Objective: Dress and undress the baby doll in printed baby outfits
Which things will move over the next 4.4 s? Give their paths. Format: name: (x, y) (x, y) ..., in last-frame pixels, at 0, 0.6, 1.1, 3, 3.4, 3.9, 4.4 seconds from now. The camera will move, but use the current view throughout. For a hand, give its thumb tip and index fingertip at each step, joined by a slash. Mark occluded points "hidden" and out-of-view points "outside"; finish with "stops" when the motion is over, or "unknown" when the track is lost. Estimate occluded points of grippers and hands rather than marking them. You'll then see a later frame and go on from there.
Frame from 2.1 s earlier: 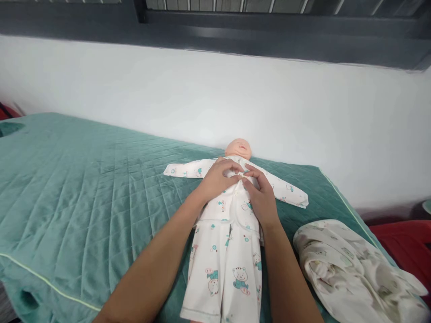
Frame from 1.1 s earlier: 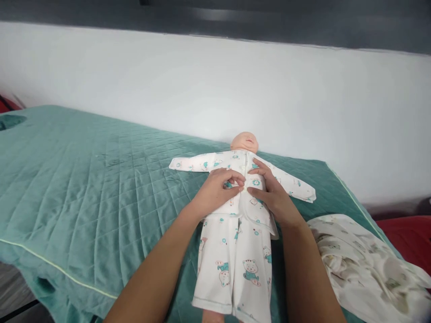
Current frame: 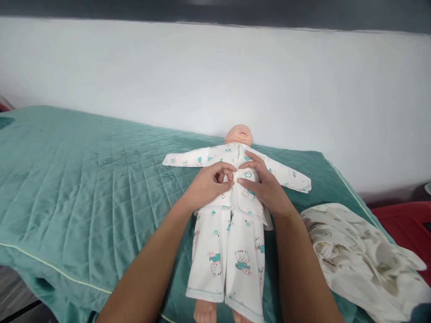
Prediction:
white baby shirt with teal prints: (235, 178) (235, 178) (235, 178) (233, 154) (233, 152) (203, 167) (201, 186)
left hand: (229, 184)/(237, 173) (231, 182)/(235, 172) (235, 184)/(238, 174) (183, 163)/(190, 157) (206, 162)/(213, 154) (192, 157)/(202, 148) (206, 158)/(213, 149)
right hand: (238, 179)/(239, 170) (237, 181)/(237, 183) (234, 181)/(236, 182) (291, 171)/(298, 166) (263, 171)/(254, 160) (266, 167)/(260, 156) (273, 166)/(267, 158)

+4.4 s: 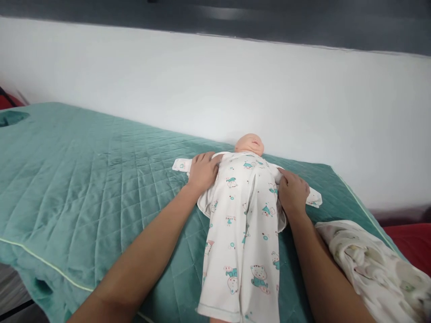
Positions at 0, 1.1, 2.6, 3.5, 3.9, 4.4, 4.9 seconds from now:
baby doll: (245, 187) (245, 187) (259, 187) (241, 186) (241, 187) (234, 182) (230, 179)
white baby shirt with teal prints: (209, 193) (210, 180) (213, 190) (211, 188) (282, 195) (282, 204) (281, 200)
left hand: (216, 165)/(223, 156) (204, 163)/(209, 157) (198, 166)/(201, 160) (200, 166)/(203, 153) (245, 162)/(249, 161) (275, 180)/(275, 175) (267, 174)/(269, 173)
right hand: (284, 178)/(277, 169) (267, 167)/(265, 157) (225, 158)/(225, 154) (279, 175)/(276, 165) (288, 177)/(284, 172) (286, 175)/(282, 173) (291, 176)/(287, 172)

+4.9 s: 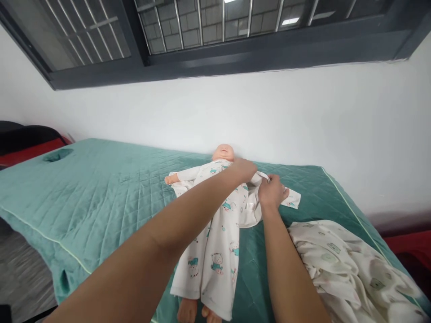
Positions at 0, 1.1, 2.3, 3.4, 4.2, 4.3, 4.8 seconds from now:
baby doll: (217, 187) (205, 183) (207, 187) stops
white baby pants with teal prints: (210, 242) (210, 242) (201, 223) (197, 230) (196, 233) (196, 234) (197, 246)
left hand: (245, 180)/(248, 178) (236, 168)/(240, 165) (205, 169)/(206, 163) (204, 172)/(205, 174) (201, 175)/(205, 177) (203, 176)/(205, 179) (198, 178)/(195, 189)
right hand: (266, 179)/(265, 176) (272, 178)/(274, 175) (228, 172)/(230, 166) (211, 187)/(216, 169) (209, 186)/(214, 185) (210, 187)/(214, 189) (213, 198)/(223, 202)

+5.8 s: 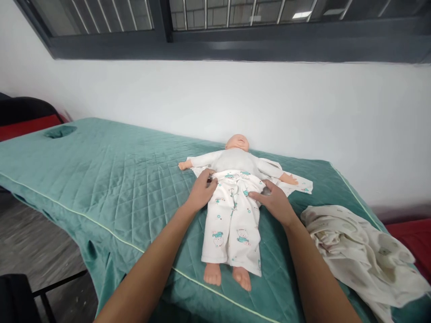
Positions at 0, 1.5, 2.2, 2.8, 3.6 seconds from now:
white baby pants with teal prints: (233, 220) (234, 218) (234, 223) (226, 227) (218, 293)
left hand: (215, 179)/(217, 177) (216, 192)/(216, 189) (221, 210)/(216, 215) (213, 216)/(213, 212) (198, 296)/(205, 261)
right hand: (249, 191)/(253, 184) (250, 204)/(265, 214) (247, 203)/(253, 210) (234, 225)/(244, 240) (227, 322)/(232, 273)

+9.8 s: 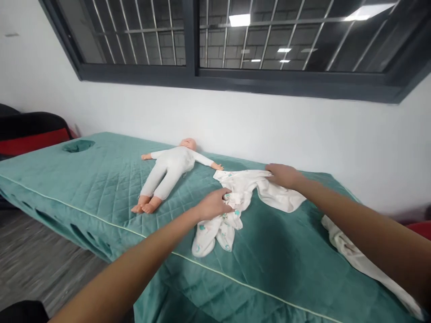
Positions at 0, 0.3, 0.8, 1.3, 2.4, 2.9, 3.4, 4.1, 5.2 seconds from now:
white baby shirt with teal prints: (264, 187) (304, 192) (351, 242) (301, 252) hidden outside hidden hidden hidden
white baby pants with teal prints: (218, 224) (279, 203) (280, 236) (303, 198) hidden outside hidden hidden hidden
crumpled cream baby outfit: (364, 260) (364, 260) (364, 260) (364, 260) (364, 260) (364, 260) (372, 244) (274, 195) (279, 201)
left hand: (235, 207)/(234, 194) (277, 195)/(282, 161) (276, 196)/(272, 191) (287, 210)/(285, 187) unknown
right hand: (266, 176)/(268, 176) (291, 170)/(286, 171) (308, 198)/(310, 191) (273, 204)/(260, 193) (257, 230)/(253, 221) (263, 237)/(259, 230) (366, 257)/(379, 238) (275, 200)/(272, 192) (270, 210)/(273, 195)

